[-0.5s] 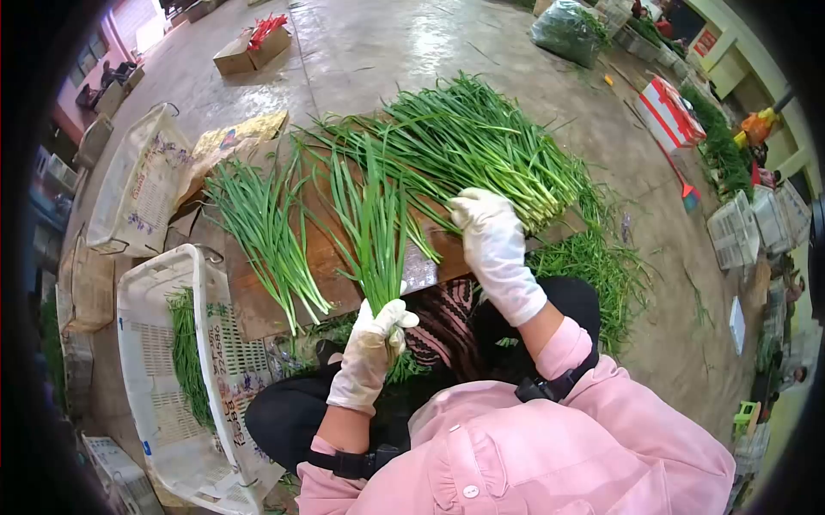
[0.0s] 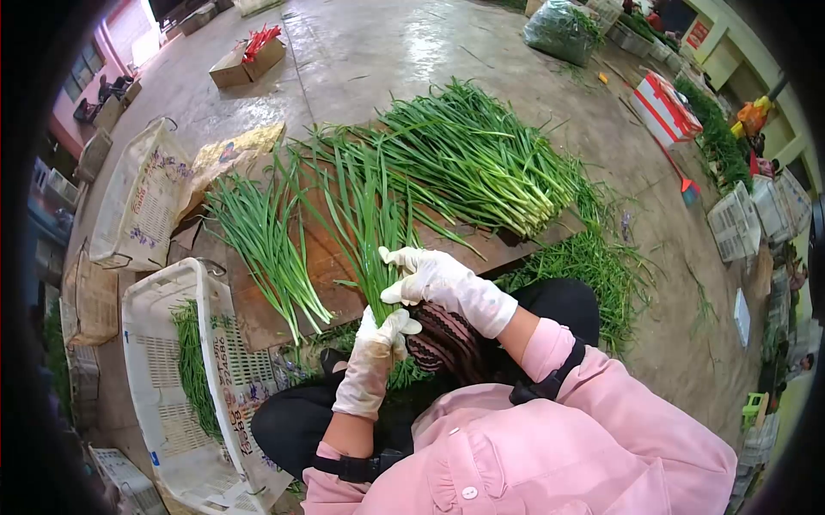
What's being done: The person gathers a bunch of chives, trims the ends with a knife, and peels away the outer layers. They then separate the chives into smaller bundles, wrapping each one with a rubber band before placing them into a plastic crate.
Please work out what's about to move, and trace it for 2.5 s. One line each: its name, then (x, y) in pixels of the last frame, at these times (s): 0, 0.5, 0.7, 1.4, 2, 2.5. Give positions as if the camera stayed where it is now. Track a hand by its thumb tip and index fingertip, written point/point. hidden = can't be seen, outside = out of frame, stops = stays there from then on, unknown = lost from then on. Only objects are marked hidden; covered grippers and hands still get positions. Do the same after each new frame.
small bunch of green chives: (373, 241) (374, 239) (380, 237) (389, 259) (330, 239) (242, 243)
left hand: (402, 311)/(398, 300) (401, 310)/(398, 301) (404, 307)/(402, 300) (429, 325)/(431, 299) (397, 260)/(392, 237) (256, 229)/(266, 212)
right hand: (385, 295)/(381, 258) (376, 295)/(382, 287) (386, 283)/(394, 283) (405, 342)/(424, 348) (419, 341)/(429, 342) (445, 298)/(453, 312)

